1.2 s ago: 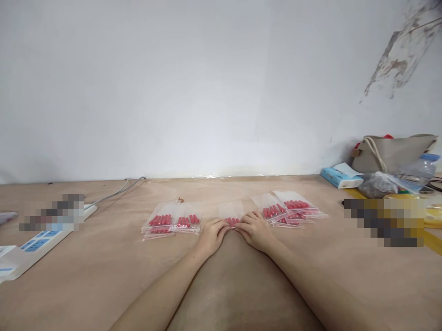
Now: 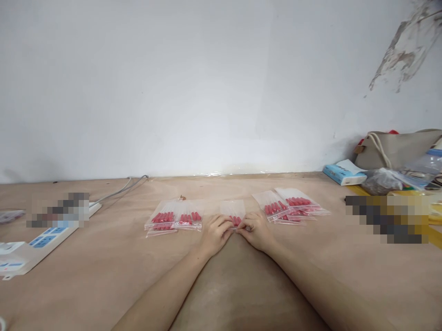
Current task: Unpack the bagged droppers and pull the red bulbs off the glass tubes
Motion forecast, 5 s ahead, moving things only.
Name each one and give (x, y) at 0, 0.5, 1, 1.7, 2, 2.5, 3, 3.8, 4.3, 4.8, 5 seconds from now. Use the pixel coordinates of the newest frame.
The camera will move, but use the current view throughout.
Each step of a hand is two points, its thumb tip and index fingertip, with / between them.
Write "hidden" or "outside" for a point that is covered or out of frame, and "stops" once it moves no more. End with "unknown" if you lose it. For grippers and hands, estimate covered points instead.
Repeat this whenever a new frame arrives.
clear zip bag of droppers: (233, 214) (232, 214) (228, 215) (223, 215) (221, 217) (224, 224) (225, 226) (228, 228) stops
glass dropper with red bulb: hidden hidden hidden hidden hidden hidden hidden hidden hidden (248, 217) (262, 201)
glass dropper with red bulb: hidden hidden hidden hidden hidden hidden hidden hidden hidden (252, 219) (265, 205)
left hand: (234, 229)/(236, 228) (230, 225)/(231, 229) (230, 229)/(232, 232) (227, 228)/(229, 231) (221, 220)/(222, 224) (225, 224)/(227, 218) (227, 234)/(229, 220) (230, 239)/(230, 222) (229, 239)/(230, 223) (228, 237)/(229, 223) (228, 234)/(227, 223)
right hand: (237, 229)/(239, 231) (236, 229)/(234, 230) (236, 228)/(235, 232) (233, 228)/(230, 229) (230, 234)/(229, 234) (242, 221)/(238, 221) (243, 229)/(236, 217) (239, 234)/(238, 223) (239, 236)/(238, 227) (256, 216)/(256, 214) (268, 198)/(268, 197)

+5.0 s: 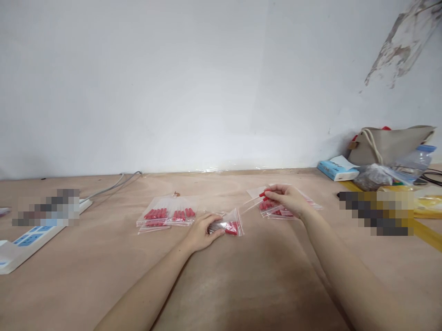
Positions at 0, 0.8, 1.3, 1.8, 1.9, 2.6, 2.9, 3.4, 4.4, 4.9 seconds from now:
clear zip bag of droppers: (224, 224) (224, 224) (222, 223) (221, 222) (222, 223) (222, 220) (221, 219) (221, 219) (223, 219) (222, 213)
glass dropper with red bulb: (258, 197) (244, 209) stops
glass dropper with red bulb: (260, 201) (255, 204) stops
glass dropper with red bulb: hidden hidden hidden hidden hidden (257, 189) (247, 204) hidden hidden (246, 206)
pair of red-bulb glass droppers: hidden hidden hidden hidden hidden hidden hidden hidden (242, 212) (257, 202)
right hand: (264, 194)/(264, 193) (246, 217)/(242, 211) (236, 231)/(230, 222) (235, 228)/(229, 229) (237, 226)/(229, 227) (268, 192)/(262, 190) (251, 210)/(246, 208) (240, 222)/(236, 221) (250, 209)/(251, 207) (261, 206)/(262, 206)

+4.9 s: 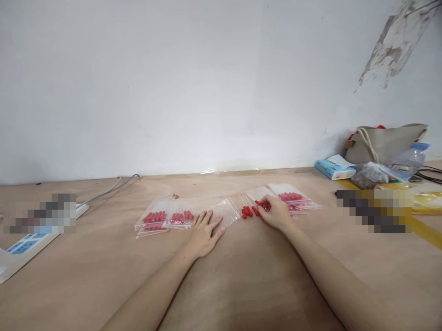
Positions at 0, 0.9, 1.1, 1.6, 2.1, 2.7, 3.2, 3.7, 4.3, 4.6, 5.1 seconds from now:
clear zip bag of droppers: (221, 214) (218, 214) (210, 208) (178, 207) stops
clear zip bag of droppers: (181, 213) (181, 213) (181, 213) (183, 217) (206, 214) (220, 212) (221, 213) (221, 213) (220, 215) (220, 224) (219, 227)
left hand: (223, 230)/(223, 217) (216, 213)/(213, 206) (205, 203)/(205, 199) (176, 225)/(184, 221) (210, 226)/(213, 227) (225, 226)/(228, 226) (225, 228)/(224, 228) (223, 224)/(223, 226) (220, 218)/(222, 220) (217, 221)/(223, 215) (221, 236)/(224, 221)
right hand: (261, 207)/(261, 206) (268, 201)/(269, 203) (267, 202)/(269, 206) (267, 202)/(268, 206) (252, 208)/(252, 209) (233, 223)/(230, 224) (232, 227)/(226, 228) (231, 227)/(229, 231) (230, 233)/(228, 236) (235, 233)/(236, 238) (229, 237)/(230, 229)

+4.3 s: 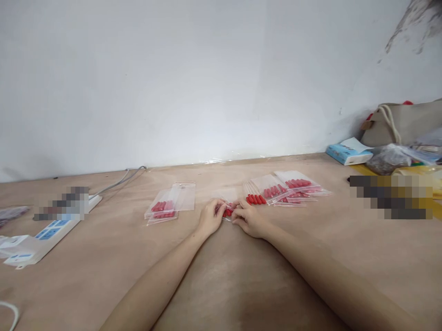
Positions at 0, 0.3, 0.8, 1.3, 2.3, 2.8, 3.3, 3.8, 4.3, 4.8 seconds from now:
clear zip bag of droppers: (225, 203) (225, 211) (224, 214) (223, 214) (225, 217) (225, 218) (227, 217) (227, 217) (227, 218) (224, 215)
bunch of red-bulb glass droppers: hidden hidden hidden hidden hidden hidden hidden (243, 210) (260, 199) (261, 196)
left hand: (225, 206)/(227, 208) (223, 208)/(228, 203) (227, 223)/(229, 209) (227, 223)/(226, 207) (228, 227)/(229, 211) (229, 226)/(229, 211) (229, 226)/(229, 212) (228, 227)/(228, 211) (228, 228)/(228, 212) (267, 200)/(266, 199)
right hand: (235, 220)/(234, 223) (240, 220)/(242, 224) (235, 223)/(235, 216) (235, 213)/(233, 211) (239, 229)/(236, 221) (241, 228)/(238, 220) (247, 225)/(241, 217) (254, 212)/(251, 205) (270, 191)/(272, 189) (269, 190)/(270, 188)

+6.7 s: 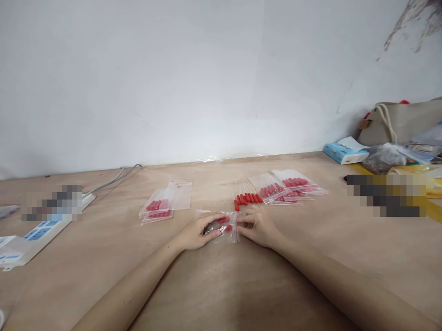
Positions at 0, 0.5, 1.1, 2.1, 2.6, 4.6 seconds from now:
clear zip bag of droppers: (218, 226) (221, 230) (221, 232) (208, 242) (208, 240) (181, 198)
clear zip bag of droppers: (156, 203) (156, 203) (156, 203) (156, 203) (156, 203) (150, 176)
pair of red-bulb glass droppers: hidden hidden hidden (253, 229) (272, 193) hidden
left hand: (222, 232)/(228, 215) (224, 235)/(232, 218) (224, 242)/(230, 219) (211, 239)/(214, 228) (215, 228)/(216, 207) (141, 172)/(126, 160)
right hand: (235, 227)/(235, 225) (235, 237)/(236, 232) (237, 236)/(242, 231) (261, 233)/(257, 229) (275, 189)/(272, 186) (248, 195)/(248, 192)

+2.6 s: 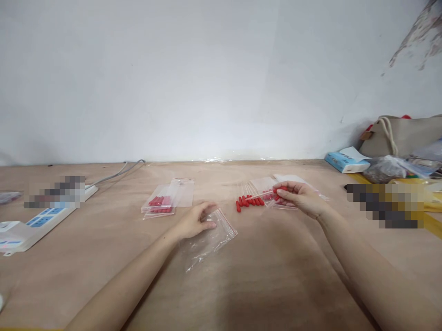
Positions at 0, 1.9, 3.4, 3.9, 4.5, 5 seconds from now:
clear zip bag of droppers: (209, 238) (184, 195) stops
clear zip bag of droppers: (157, 200) (154, 172) (219, 211) (219, 207) stops
left hand: (216, 227)/(218, 207) (146, 166)/(132, 154) (216, 234)/(218, 224) (219, 226)/(220, 225) (222, 222)/(220, 223) (227, 216)/(227, 221)
right hand: (278, 192)/(274, 189) (250, 196)/(250, 194) (241, 223)/(238, 214) (235, 214)/(236, 215) (233, 217)/(231, 221) (232, 219)/(228, 222)

